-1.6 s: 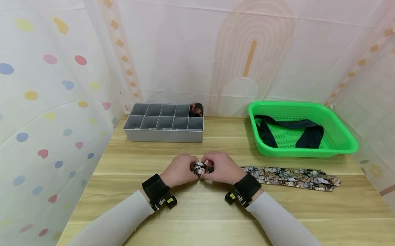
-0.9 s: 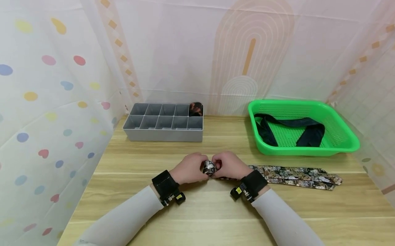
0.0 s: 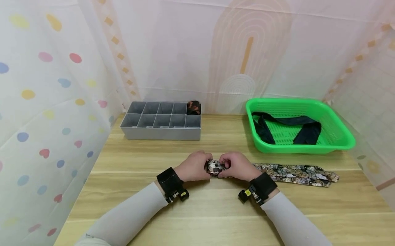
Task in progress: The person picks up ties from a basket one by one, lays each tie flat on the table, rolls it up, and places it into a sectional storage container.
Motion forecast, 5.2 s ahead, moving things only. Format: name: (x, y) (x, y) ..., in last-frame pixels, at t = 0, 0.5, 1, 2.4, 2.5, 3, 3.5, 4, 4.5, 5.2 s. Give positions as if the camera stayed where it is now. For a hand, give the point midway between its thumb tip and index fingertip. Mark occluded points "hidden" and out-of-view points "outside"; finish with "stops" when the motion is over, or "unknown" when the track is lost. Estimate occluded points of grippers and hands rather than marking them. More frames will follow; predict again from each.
patterned cartoon-print tie: (275, 172) (276, 173) (274, 172) (265, 169) (265, 169) (264, 168) (262, 168) (260, 167) (260, 167) (221, 167)

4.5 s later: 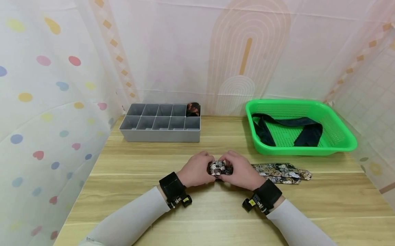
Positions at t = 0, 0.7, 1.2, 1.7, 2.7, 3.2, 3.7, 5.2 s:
patterned cartoon-print tie: (258, 169) (220, 169) stops
right hand: (210, 169) (215, 173) (212, 170) (215, 173) (216, 174) (212, 172) (217, 174) (216, 174)

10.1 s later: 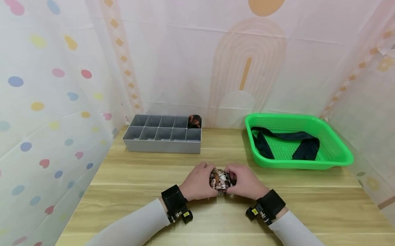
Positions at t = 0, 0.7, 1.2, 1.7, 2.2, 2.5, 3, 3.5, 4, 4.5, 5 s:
patterned cartoon-print tie: (221, 180) (222, 178) (221, 178) (221, 177) (222, 178) (221, 177) (216, 169) (217, 168) (217, 165) (196, 128) (193, 132)
left hand: (208, 182) (207, 181) (208, 180) (207, 180) (209, 178) (213, 173) (207, 162) (207, 165) (204, 159) (185, 129) (181, 130)
right hand: (217, 183) (213, 179) (216, 182) (212, 178) (218, 184) (216, 184) (213, 170) (214, 170) (214, 170) (213, 173) (212, 174)

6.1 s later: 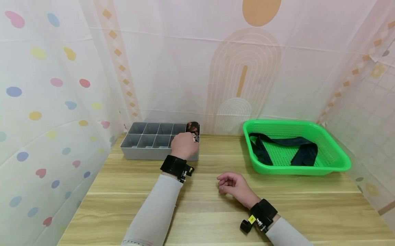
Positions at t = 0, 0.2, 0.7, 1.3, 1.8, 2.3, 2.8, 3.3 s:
left hand: (185, 146) (184, 146) (190, 138) (243, 167) (242, 166) (241, 158) (240, 161) unknown
right hand: (209, 183) (209, 183) (221, 174) (255, 152) (251, 156) (252, 151) (249, 154) unknown

